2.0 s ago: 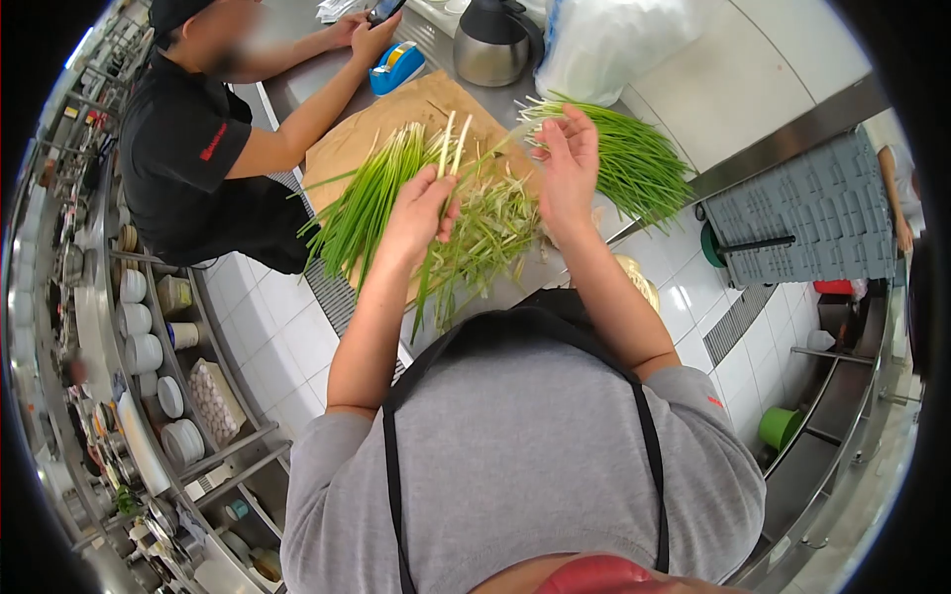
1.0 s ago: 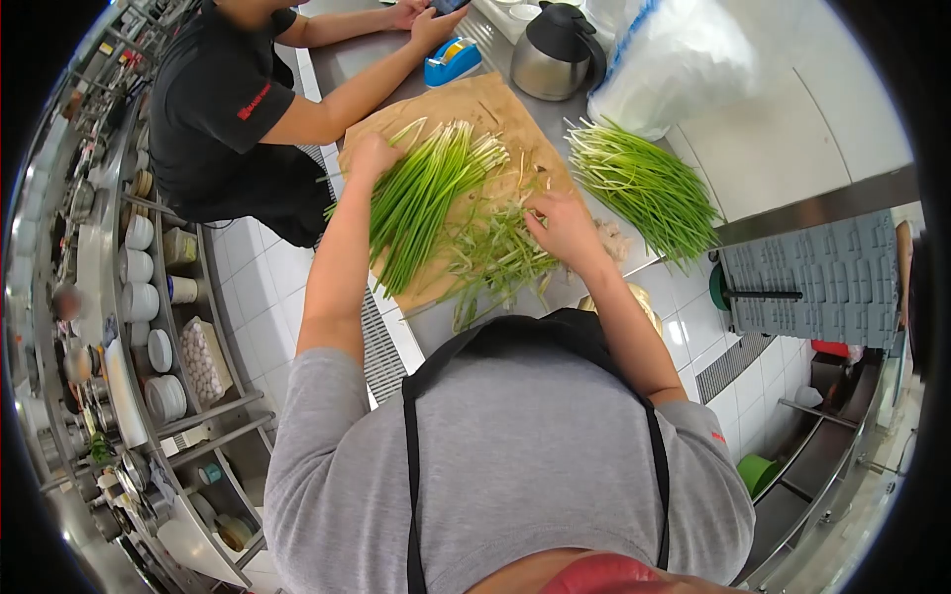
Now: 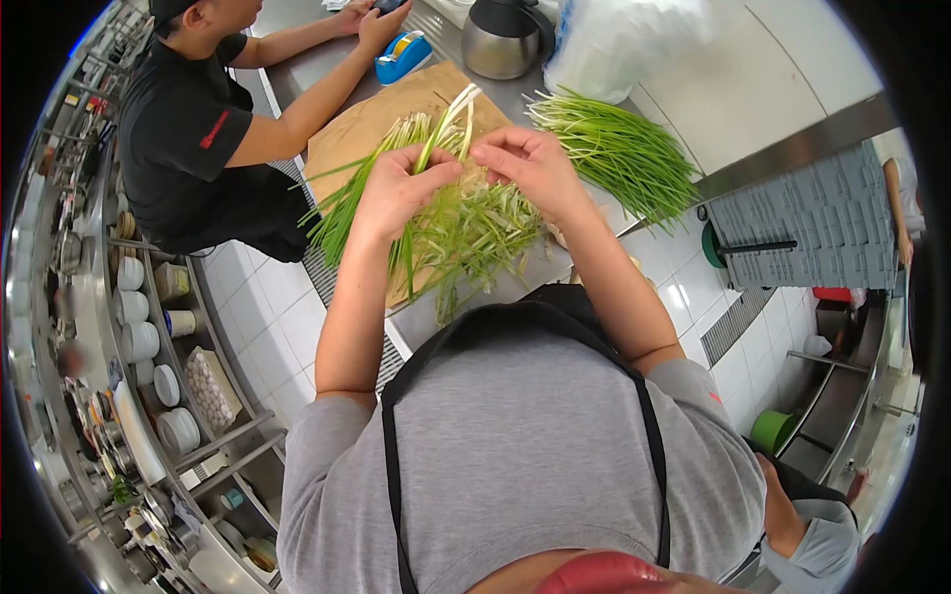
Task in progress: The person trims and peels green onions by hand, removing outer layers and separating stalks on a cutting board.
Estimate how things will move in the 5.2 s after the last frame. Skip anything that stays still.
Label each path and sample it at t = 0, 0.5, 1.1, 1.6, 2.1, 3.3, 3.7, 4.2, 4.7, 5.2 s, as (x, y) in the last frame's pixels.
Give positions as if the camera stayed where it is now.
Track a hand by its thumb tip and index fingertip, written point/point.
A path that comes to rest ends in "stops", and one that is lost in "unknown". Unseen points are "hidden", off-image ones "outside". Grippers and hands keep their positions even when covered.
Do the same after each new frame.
small bunch of green onions: (426, 157) (427, 168) (431, 182) (414, 188) (450, 173) (459, 185) (431, 186) (432, 183) (433, 180) (442, 180)
left hand: (457, 166)/(451, 167) (460, 167)/(460, 168) (465, 180)/(463, 189) (431, 191)/(437, 202) (460, 167)/(471, 165) (476, 176)/(487, 194) (450, 180)/(461, 194) unknown
right hand: (477, 153)/(474, 154) (476, 173)/(468, 167) (499, 143)/(497, 140) (575, 84)/(572, 85) (518, 117)/(511, 120) (466, 159)/(439, 159) (509, 163)/(500, 134) (523, 164)/(502, 151) (558, 153)/(547, 122) (562, 162)/(546, 150)

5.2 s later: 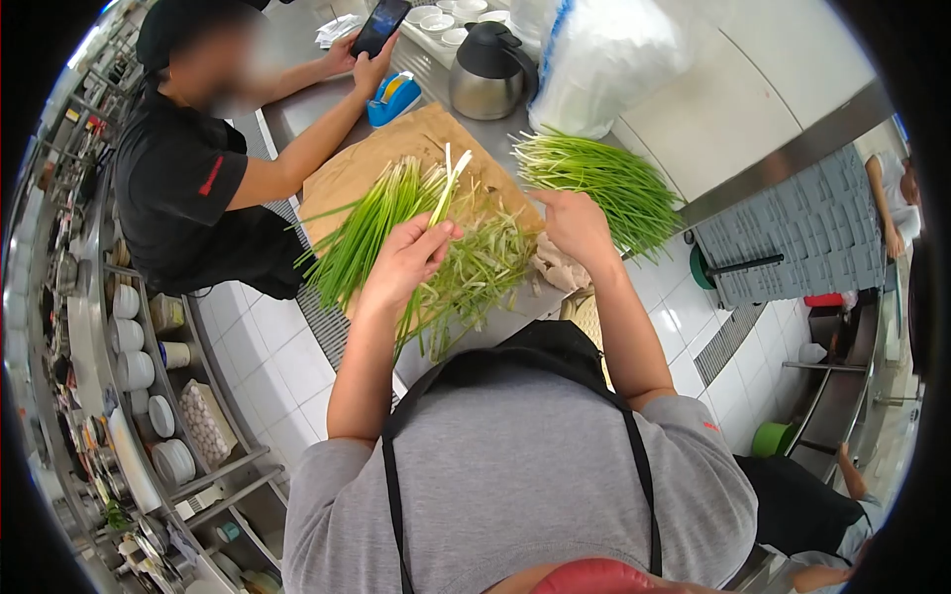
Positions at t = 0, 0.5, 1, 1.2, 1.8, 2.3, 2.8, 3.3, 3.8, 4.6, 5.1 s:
small bunch of green onions: (432, 226) (486, 214) (679, 134) (627, 141) hidden hidden hidden hidden hidden hidden hidden
small bunch of green onions: hidden hidden hidden hidden hidden (413, 218) (400, 237) (448, 248) (463, 261) (446, 228) (440, 238)
left hand: (448, 223)/(458, 235) (486, 229)/(490, 248) (436, 271)/(438, 284) (389, 249)/(385, 240) (409, 217)/(402, 212) (429, 212)/(423, 207) (408, 230)/(409, 228) (448, 233)/(451, 232) (374, 194)/(372, 193) (443, 216)/(441, 211) (445, 233)/(444, 227)
right hand: (546, 203)/(530, 191) (519, 167)/(495, 174) (702, 53)/(681, 57) (570, 132)/(567, 117) (524, 177)/(523, 163) (455, 196)/(450, 182) (528, 163)/(526, 154) (483, 193)/(468, 188) (471, 201)/(463, 204) (456, 211)/(457, 215) (481, 190)/(482, 192)

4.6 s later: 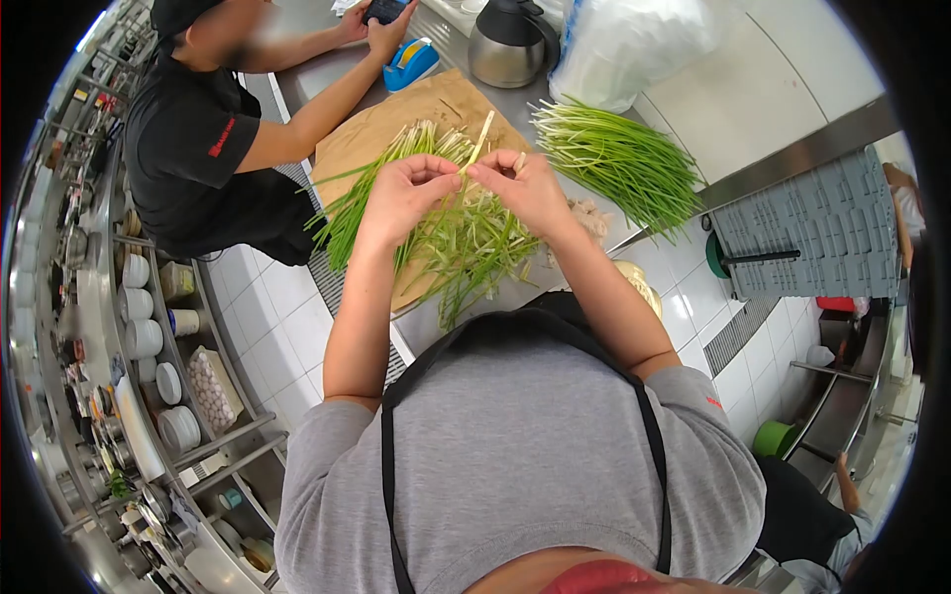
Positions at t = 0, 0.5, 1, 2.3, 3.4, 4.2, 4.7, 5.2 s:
small bunch of green onions: (461, 190) (454, 200) (424, 202) (477, 202) (536, 209) (589, 170) (566, 158) (545, 98)
left hand: (457, 177)/(456, 172) (459, 194)/(458, 188) (423, 199)/(423, 194) (485, 157)/(490, 160) (539, 165)/(529, 176) (465, 207)/(460, 206) (441, 191)/(439, 194) (487, 184)/(487, 189)
right hand: (471, 173)/(473, 178) (498, 153)/(500, 156) (553, 122)/(550, 126) (510, 139)/(490, 139) (558, 136)/(544, 142) (533, 159)/(521, 151) (495, 168)/(491, 151) (568, 50)/(558, 57)

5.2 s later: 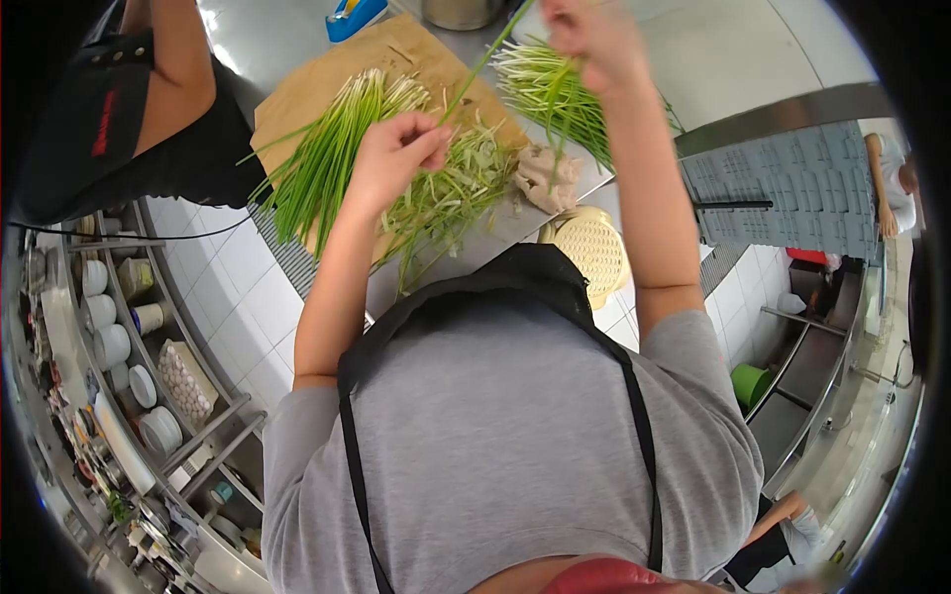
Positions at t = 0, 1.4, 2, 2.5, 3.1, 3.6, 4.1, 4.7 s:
small bunch of green onions: hidden hidden (303, 144) (306, 147) (303, 141) (386, 152) (414, 154) (411, 179)
left hand: (444, 132)/(444, 137) (415, 187)/(417, 180) (325, 120)/(314, 117) (328, 133)/(323, 133) (316, 129)/(309, 129) (389, 135)/(401, 135) (422, 150)/(422, 148) (415, 179)/(410, 180)
right hand: outside (518, 124)/(514, 114) (525, 159)/(537, 157) (525, 159)/(536, 158) (527, 162)/(536, 155) (448, 121)/(443, 122) (430, 141)/(428, 142) (488, 105)/(491, 98)

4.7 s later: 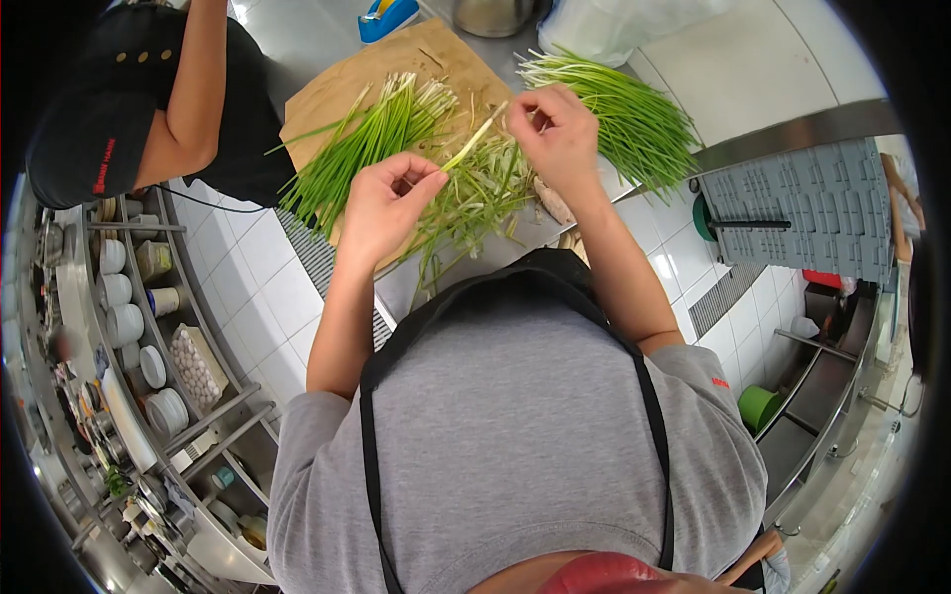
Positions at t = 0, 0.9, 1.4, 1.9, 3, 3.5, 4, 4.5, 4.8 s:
small bunch of green onions: (437, 177) (421, 170) (370, 188) (406, 165) (341, 130) (394, 119) (382, 131) (405, 130) (399, 119)
left hand: (441, 178)/(436, 179) (435, 163)/(432, 165) (380, 152)/(385, 163) (416, 125)/(431, 127) (366, 111)/(358, 115) (419, 121)/(416, 124) (403, 118)/(403, 123) (427, 119)/(424, 120) (434, 99)/(432, 90)
right hand: (514, 110)/(518, 104) (500, 96)/(507, 94) (472, 161)/(486, 158) (442, 186)/(453, 183) (495, 157)/(494, 152) (456, 106)/(457, 109) (490, 161)/(497, 150) (446, 121)/(449, 116) (430, 134)/(436, 127)

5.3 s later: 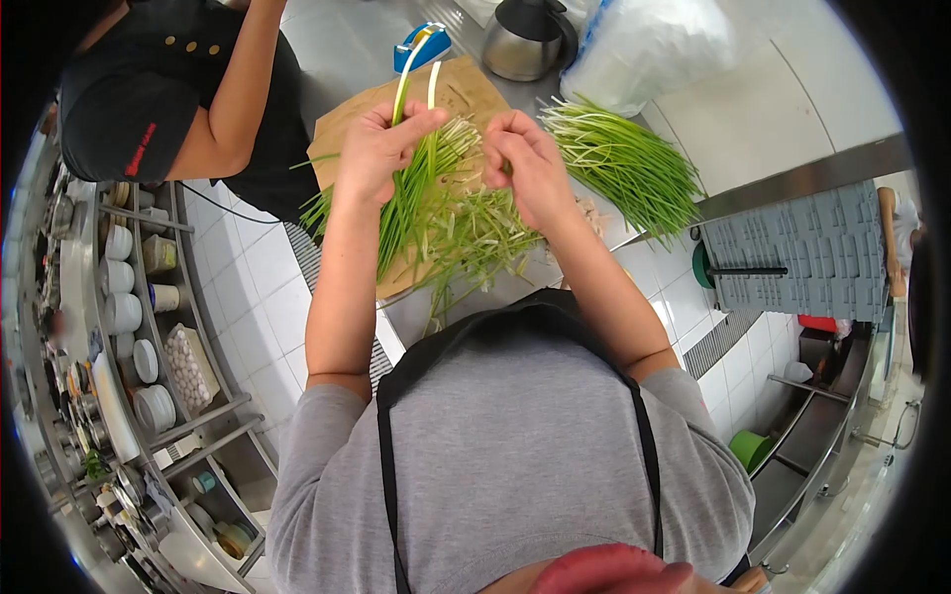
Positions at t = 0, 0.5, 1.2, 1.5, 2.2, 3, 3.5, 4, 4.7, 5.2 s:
small bunch of green onions: (412, 148) (440, 167) (447, 184) (436, 196) (461, 179) (456, 190) (532, 152) (507, 182) (691, 133) (650, 137)
left hand: (439, 111)/(427, 118) (461, 154)/(461, 147) (474, 183)/(470, 184) (459, 201)/(459, 198) (477, 160)/(489, 162) (470, 178)/(481, 172) (451, 195)/(460, 195) (498, 144)/(501, 136) (438, 214)/(440, 206) (427, 215)/(428, 207)
right hand: (478, 138)/(474, 143) (470, 152)/(470, 162) (504, 163)/(513, 159) (529, 124)/(539, 125) (521, 135)/(522, 131) (503, 116)/(480, 122) (660, 89)/(640, 90) (503, 112)/(487, 124) (629, 80)/(633, 80) (604, 101)/(601, 78)

